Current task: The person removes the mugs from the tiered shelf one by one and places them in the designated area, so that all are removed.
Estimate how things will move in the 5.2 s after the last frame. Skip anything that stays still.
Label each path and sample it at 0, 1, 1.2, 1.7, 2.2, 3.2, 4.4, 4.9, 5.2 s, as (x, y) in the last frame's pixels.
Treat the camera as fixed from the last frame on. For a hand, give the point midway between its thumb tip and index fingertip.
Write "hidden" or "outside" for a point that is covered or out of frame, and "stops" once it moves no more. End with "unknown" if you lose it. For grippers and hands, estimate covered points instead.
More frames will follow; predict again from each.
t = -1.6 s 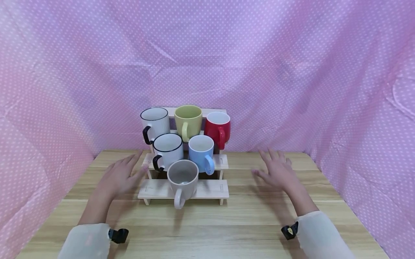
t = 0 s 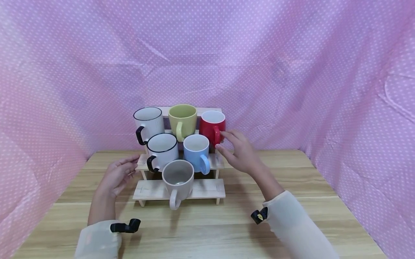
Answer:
red mug: (212, 127) (213, 128) (213, 128) (217, 127) (225, 129) (269, 136) (278, 150) stops
right hand: (216, 140) (212, 133) (214, 134) (225, 134) (237, 135) (276, 141) (284, 155) stops

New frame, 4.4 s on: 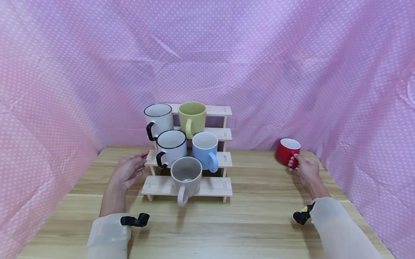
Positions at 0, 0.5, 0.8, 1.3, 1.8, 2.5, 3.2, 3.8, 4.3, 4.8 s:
right hand: (294, 156) (295, 157) (294, 157) (295, 157) (304, 146) (284, 131) (247, 125) (216, 125) (196, 130) (185, 131)

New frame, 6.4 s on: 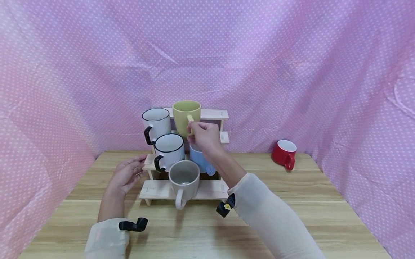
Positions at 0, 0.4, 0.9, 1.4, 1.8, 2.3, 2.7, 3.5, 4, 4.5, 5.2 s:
yellow-green mug: (187, 118) (192, 113) (204, 108) (227, 106) (246, 112) (262, 124) (266, 134) (267, 149) stops
right hand: (186, 126) (192, 123) (204, 118) (227, 117) (246, 122) (261, 133) (267, 144) (270, 156) stops

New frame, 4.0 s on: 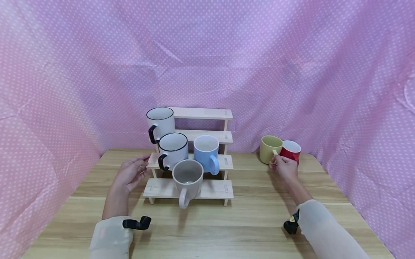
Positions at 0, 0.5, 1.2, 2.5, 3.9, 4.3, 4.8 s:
right hand: (274, 159) (274, 158) (273, 157) (273, 136) (202, 123) (183, 126) (160, 133)

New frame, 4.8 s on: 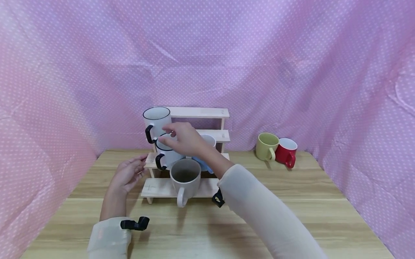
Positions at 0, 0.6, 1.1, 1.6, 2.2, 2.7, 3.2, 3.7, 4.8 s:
white mug with black rim and handle: (158, 123) (158, 123) (158, 122) (158, 123) (157, 122) (156, 122) (153, 124) (152, 123) (154, 114)
right hand: (157, 133) (145, 133) (142, 139) (141, 138) (141, 136) (143, 130) (143, 127) (145, 124) (155, 118)

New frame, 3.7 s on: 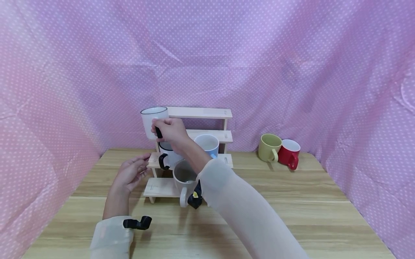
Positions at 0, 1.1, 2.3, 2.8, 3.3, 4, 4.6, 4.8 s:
white mug with black rim and handle: (156, 122) (157, 114) (197, 98) (225, 101) (248, 111) (252, 131) (249, 146) (249, 149)
right hand: (149, 123) (158, 118) (203, 101) (234, 106) (258, 117) (258, 136) (254, 149) (253, 151)

